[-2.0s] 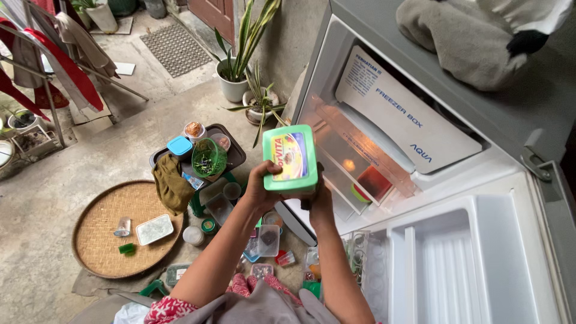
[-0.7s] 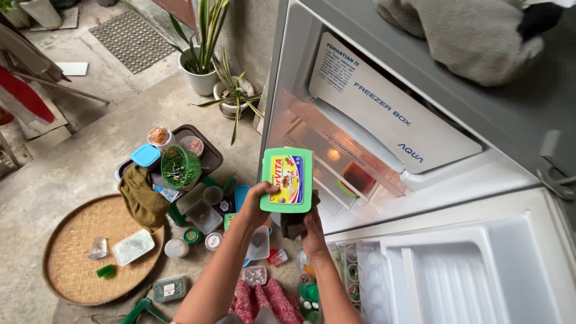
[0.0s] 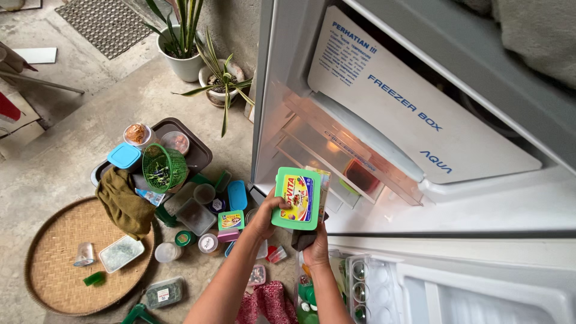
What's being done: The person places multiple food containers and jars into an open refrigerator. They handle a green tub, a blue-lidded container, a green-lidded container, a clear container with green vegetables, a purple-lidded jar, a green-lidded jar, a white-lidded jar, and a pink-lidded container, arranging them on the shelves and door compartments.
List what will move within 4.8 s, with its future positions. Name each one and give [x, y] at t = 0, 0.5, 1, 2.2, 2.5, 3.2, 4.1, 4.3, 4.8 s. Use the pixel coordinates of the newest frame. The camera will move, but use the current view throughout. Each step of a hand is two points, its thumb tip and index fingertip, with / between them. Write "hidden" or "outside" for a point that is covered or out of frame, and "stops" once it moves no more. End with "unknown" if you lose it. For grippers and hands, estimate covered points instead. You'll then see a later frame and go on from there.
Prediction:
green ForVITA margarine tub: [296, 198] [281, 190] [266, 193] [265, 190] [261, 202] [267, 196] [335, 157] [336, 154] [328, 153]
small clear box with beige label: [320, 187] [314, 192] [320, 179] [323, 152] stops
small gray wiping cloth: [304, 238] [304, 231] [312, 205] [276, 200] [284, 190] [280, 244] [325, 186] [331, 182] [296, 196]
left hand: [286, 206]/[292, 186] [269, 204]/[274, 187] [259, 214]/[265, 195] [259, 200]/[260, 193] [261, 210]/[253, 201] [267, 206]/[265, 198] [283, 210]/[269, 197] [285, 211]/[273, 197] [261, 220]/[251, 211]
right hand: [319, 220]/[308, 211] [315, 215]/[308, 210] [324, 191]/[322, 188] [276, 218]/[276, 211] [281, 202]/[281, 200] [287, 221]/[277, 223] [343, 173]/[337, 176] [351, 173]/[341, 173] [307, 191]/[301, 192]

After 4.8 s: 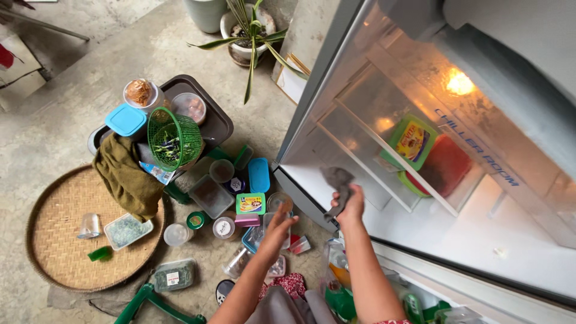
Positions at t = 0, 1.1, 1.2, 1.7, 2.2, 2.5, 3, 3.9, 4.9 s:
small gray wiping cloth: [337, 187] [279, 207] [277, 206] [275, 202] [288, 244] [315, 219] [291, 160] [270, 221] [375, 223]
oblong container with blue lid: [258, 176] [261, 176] [261, 176] [262, 176] [266, 199] [264, 204] [268, 259] [265, 238] [305, 217]
left hand: [295, 219]/[280, 203] [261, 187]/[256, 184] [264, 187]/[256, 183] [256, 182]/[254, 181] [257, 201]/[248, 175] [257, 206]/[240, 172] [272, 239]/[241, 167] [236, 221]/[215, 156] [254, 190]/[280, 184]
right hand: [353, 183]/[345, 183] [270, 186]/[272, 184] [269, 187]/[272, 185] [274, 184]/[276, 180] [285, 220]/[290, 213] [327, 220]/[324, 203] [278, 197]/[266, 168] [266, 321]/[251, 287] [386, 308]/[379, 252]

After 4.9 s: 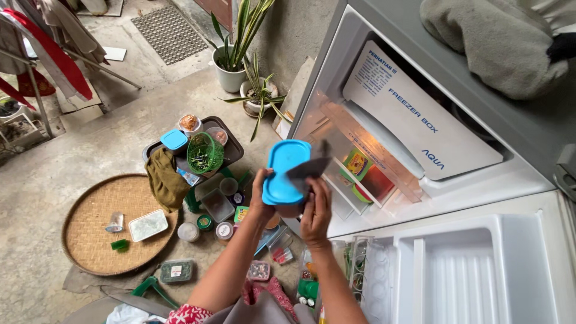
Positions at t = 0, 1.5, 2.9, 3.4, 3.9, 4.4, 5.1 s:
small gray wiping cloth: [308, 170] hidden [304, 194] [294, 217] [313, 158] [311, 156] [308, 154]
oblong container with blue lid: [287, 175] [299, 196] [328, 183] [351, 144] [352, 132] [357, 119] [359, 111]
left hand: [267, 169]/[278, 171] [286, 192]/[293, 181] [306, 195]/[305, 178] [285, 213]/[284, 201] [307, 157]/[307, 153] [339, 133]/[342, 118] [343, 146]/[343, 122]
right hand: [309, 196]/[310, 182] [317, 207]/[305, 211] [325, 198]/[321, 193] [350, 152]/[346, 153] [355, 133]/[356, 134] [347, 128]/[360, 119] [352, 122]/[362, 111]

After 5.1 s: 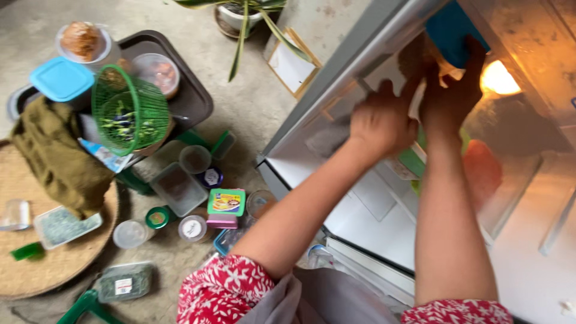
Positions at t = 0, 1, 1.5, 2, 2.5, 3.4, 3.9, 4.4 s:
small gray wiping cloth: [328, 138] [237, 162] [229, 181] [192, 164] [172, 179] [199, 207] [247, 270] outside
oblong container with blue lid: [447, 40] [437, 40] [421, 19] stops
square container with green lid: [222, 145] [222, 145] [222, 145] [222, 145] [222, 145] [230, 170] [253, 214] [251, 241]
left hand: [408, 122]/[421, 65] [286, 155]/[299, 110] [276, 169]/[287, 121] [197, 186]/[178, 142] [175, 187]/[166, 168] [201, 180]/[196, 171] [223, 193]/[246, 190] [187, 217]/[226, 206]
right hand: [432, 66]/[468, 38] [408, 90]/[463, 57] [403, 98]/[452, 66] [315, 154]/[321, 154] [210, 161]/[214, 147] [240, 179]/[242, 174] [301, 236]/[309, 199] [253, 304]/[256, 278]

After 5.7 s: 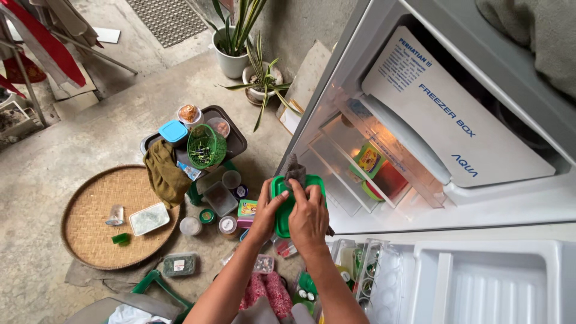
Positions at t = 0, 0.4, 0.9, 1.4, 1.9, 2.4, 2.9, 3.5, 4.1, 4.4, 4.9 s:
small gray wiping cloth: [295, 171] [313, 172] [330, 196] [279, 184] [312, 182] [329, 205] [332, 181] [333, 161] [335, 154] [345, 153] [358, 153]
square container with green lid: [297, 203] [289, 200] [294, 190] [294, 180] [311, 195] [297, 181] [331, 174] [360, 149] [370, 136] [374, 129] [381, 128]
left hand: [285, 192]/[282, 178] [285, 189]/[278, 174] [272, 172]/[278, 168] [267, 160]/[275, 162] [286, 175]/[290, 177] [281, 167]/[279, 164] [338, 169]/[318, 149] [319, 184]/[314, 165] [366, 159]/[366, 138] [361, 149]/[366, 134] [292, 162]/[296, 146]
right hand: [298, 197]/[294, 179] [313, 193]/[318, 176] [343, 187]/[336, 191] [289, 209]/[279, 199] [297, 204]/[294, 189] [332, 203]/[335, 196] [318, 186]/[340, 175] [348, 144]/[359, 147] [366, 140]/[363, 134] [377, 129]/[377, 126] [379, 125]/[387, 121]

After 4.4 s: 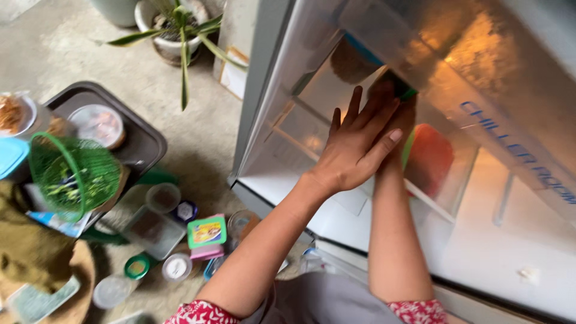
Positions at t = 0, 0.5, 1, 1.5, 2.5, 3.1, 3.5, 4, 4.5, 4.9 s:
small gray wiping cloth: [343, 144] [363, 135] [357, 132] [364, 138] [273, 202] [189, 260] [178, 268] [171, 273] [165, 295] outside
square container with green lid: [394, 88] [403, 84] [399, 77] [394, 89] stops
clear rectangular container with dark food: [153, 232] [153, 232] [153, 232] [153, 232] [153, 232] [150, 236] [157, 239] [156, 242] [133, 251] [144, 277]
left hand: [394, 139]/[392, 102] [246, 192]/[247, 158] [158, 218]/[150, 189] [144, 232]/[133, 208] [123, 265]/[115, 260] [131, 244]/[109, 250] [134, 246]/[125, 250] [136, 245]/[136, 242] [103, 251]/[115, 249] [124, 281]/[108, 257]
right hand: [401, 86]/[395, 81] [400, 79]/[409, 68] [386, 96]/[418, 83] [390, 107]/[416, 93] [294, 179]/[296, 177] [170, 242]/[173, 249] [169, 241]/[168, 253] [163, 246]/[163, 258] [145, 265]/[150, 262] [160, 297]/[170, 275]

